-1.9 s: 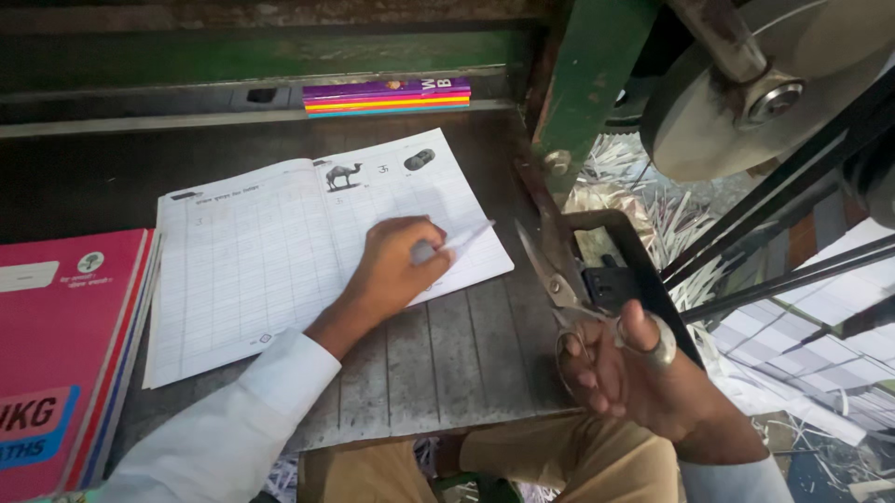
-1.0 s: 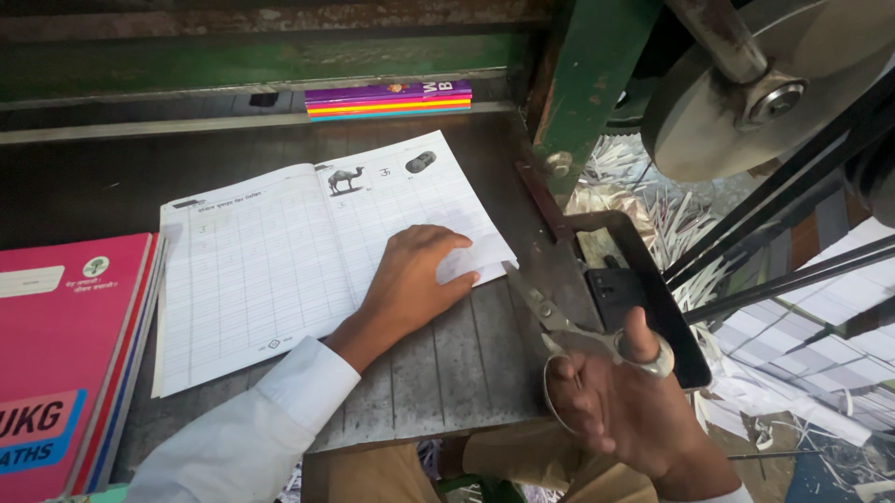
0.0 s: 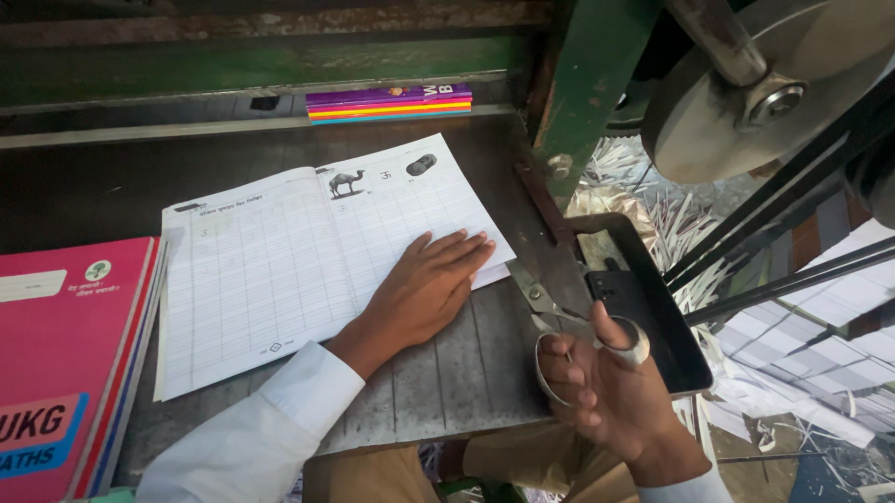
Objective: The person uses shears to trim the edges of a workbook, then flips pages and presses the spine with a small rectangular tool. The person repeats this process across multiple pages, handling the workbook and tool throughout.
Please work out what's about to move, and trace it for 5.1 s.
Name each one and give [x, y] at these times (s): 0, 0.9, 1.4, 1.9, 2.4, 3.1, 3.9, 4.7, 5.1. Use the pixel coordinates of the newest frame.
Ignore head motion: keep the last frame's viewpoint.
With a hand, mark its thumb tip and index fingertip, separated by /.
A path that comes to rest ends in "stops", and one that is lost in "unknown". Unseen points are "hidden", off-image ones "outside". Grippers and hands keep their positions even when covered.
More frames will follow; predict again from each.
large metal shears: [547, 303] [545, 301] [544, 302] [544, 295] [541, 293] [539, 295] [540, 288] [536, 286] [534, 284]
right hand: [604, 303]/[567, 352] [602, 301]/[572, 349] [602, 306]/[569, 350] [606, 291]/[565, 342] [597, 288]/[560, 338] [591, 294]/[556, 340] [590, 280]/[555, 330] [582, 275]/[554, 323] [580, 279]/[552, 324]

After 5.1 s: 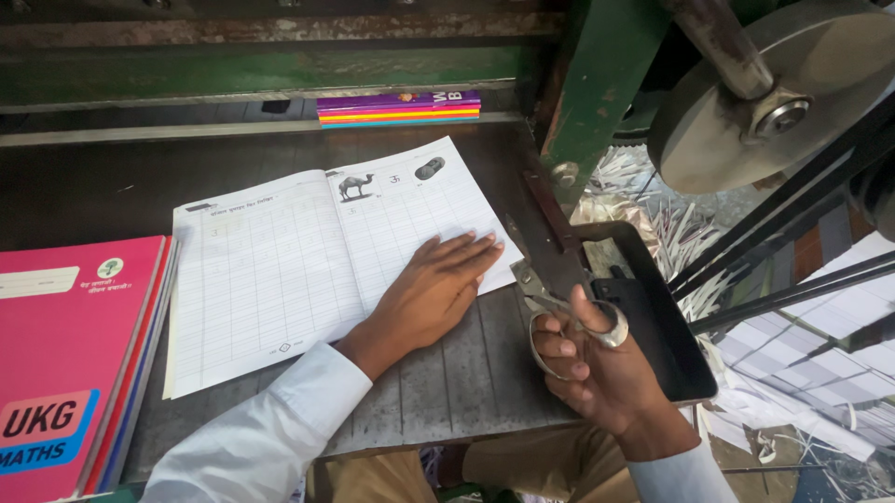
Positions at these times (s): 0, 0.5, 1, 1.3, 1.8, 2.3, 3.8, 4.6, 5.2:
open workbook with white ruled pages: [341, 260] [342, 260] [349, 257] [350, 258] [352, 256] [353, 255] [356, 251] [364, 248] [363, 249]
left hand: [477, 281]/[498, 245] [478, 279]/[498, 246] [478, 286]/[503, 250] [478, 288]/[503, 251] [479, 288]/[505, 252] [480, 290]/[507, 253] [480, 288]/[509, 256] [480, 292]/[512, 259] [482, 293]/[512, 263]
right hand: [585, 286]/[558, 331] [590, 276]/[555, 326] [586, 278]/[554, 324] [583, 280]/[553, 326] [585, 278]/[550, 324] [581, 278]/[550, 322] [577, 271]/[548, 318] [584, 262]/[548, 308] [579, 268]/[550, 308]

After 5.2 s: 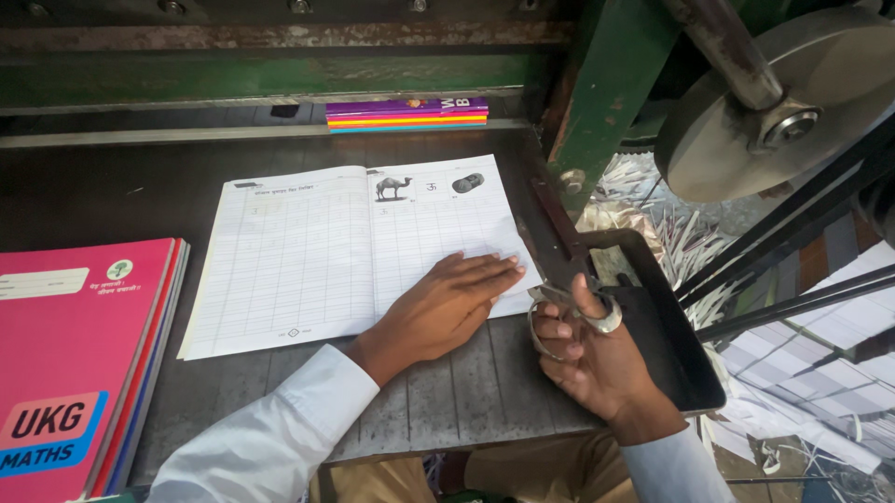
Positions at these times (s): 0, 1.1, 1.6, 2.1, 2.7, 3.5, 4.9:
large metal shears: [551, 291] [550, 274] [549, 273] [548, 266] [547, 262] [546, 261] [544, 248]
right hand: [586, 275]/[557, 315] [590, 259]/[558, 304] [579, 264]/[555, 302] [586, 252]/[556, 293] [586, 248]/[553, 288] [584, 245]/[554, 285] [585, 234]/[542, 276]

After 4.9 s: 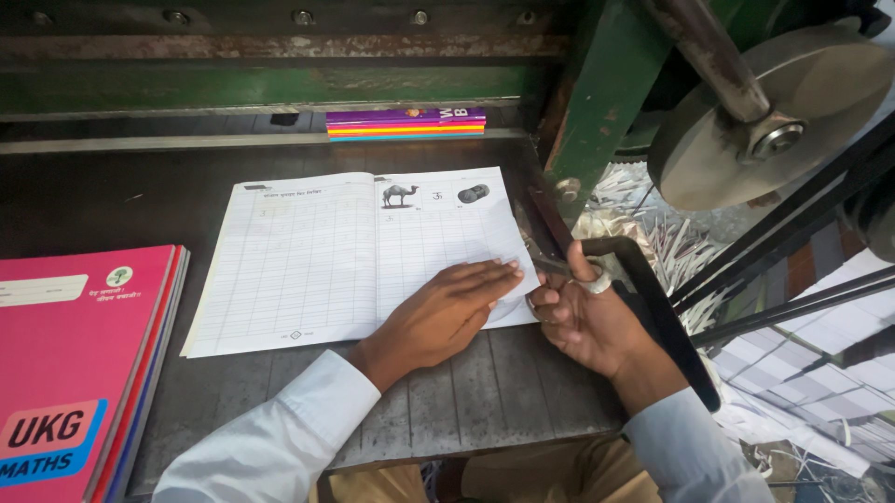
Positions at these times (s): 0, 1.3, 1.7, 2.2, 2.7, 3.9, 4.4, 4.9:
large metal shears: [541, 256] [542, 250] [540, 252] [535, 247] [536, 248] [540, 234] stops
left hand: [484, 305]/[518, 272] [484, 303]/[518, 269] [480, 296]/[501, 258] stops
right hand: [581, 242]/[539, 283] [588, 235]/[545, 277] [586, 236]/[541, 278] [575, 232]/[535, 273] [570, 236]/[540, 272] [574, 213]/[537, 259] stops

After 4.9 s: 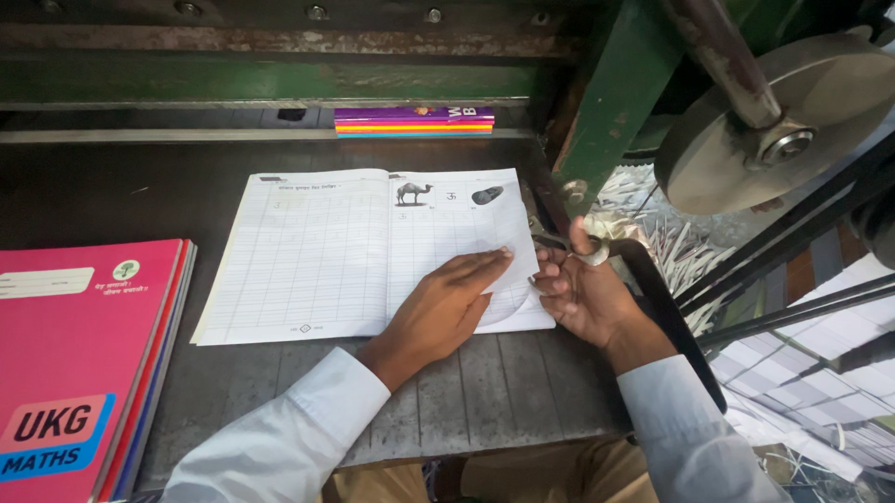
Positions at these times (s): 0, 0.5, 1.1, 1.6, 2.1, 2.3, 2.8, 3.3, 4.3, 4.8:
large metal shears: [547, 233] [545, 236] [544, 232] [544, 228] [542, 231] [543, 231] [543, 222] [542, 223] [540, 210] [539, 212]
right hand: [584, 217]/[545, 260] [578, 221]/[545, 261] [583, 212]/[543, 254] [582, 207]/[540, 249] [573, 213]/[545, 251] [573, 215]/[544, 251] [578, 202]/[545, 243] [570, 205]/[544, 243] [576, 187]/[544, 231] [573, 194]/[545, 232]

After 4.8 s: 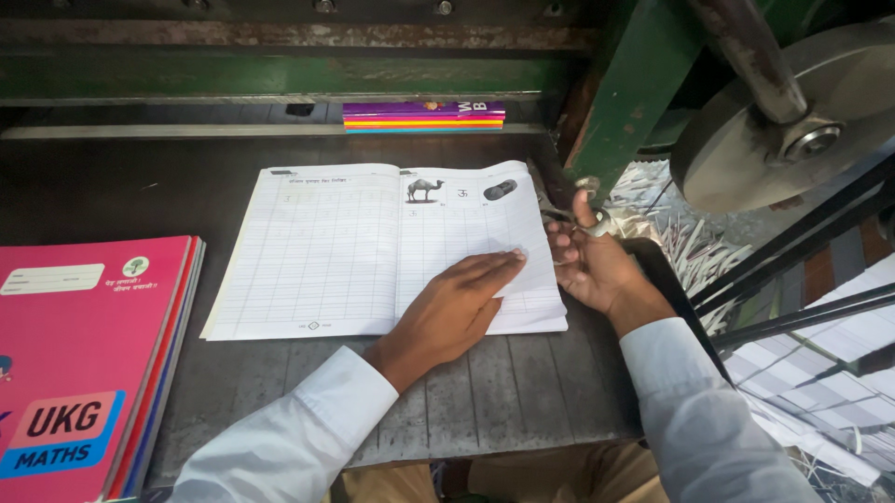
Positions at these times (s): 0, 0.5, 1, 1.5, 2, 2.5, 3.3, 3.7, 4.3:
large metal shears: [551, 210] [553, 206] [559, 205] [602, 240] [636, 277] [650, 288] [629, 250] [653, 302] [653, 302]
left hand: [497, 298]/[519, 257] [497, 300]/[520, 258] [498, 303]/[521, 264] [504, 300]/[525, 258] [510, 303]/[529, 266] [511, 302]/[529, 264] [510, 288]/[527, 250] [501, 283]/[519, 239] [509, 285]/[520, 236]
right hand: [586, 191]/[556, 229] [579, 195]/[561, 228] [581, 197]/[563, 230] [602, 249]/[599, 276] [629, 322]/[658, 341] [642, 330]/[668, 340] [596, 279]/[606, 267] [510, 266]/[511, 243] [481, 282]/[479, 249]

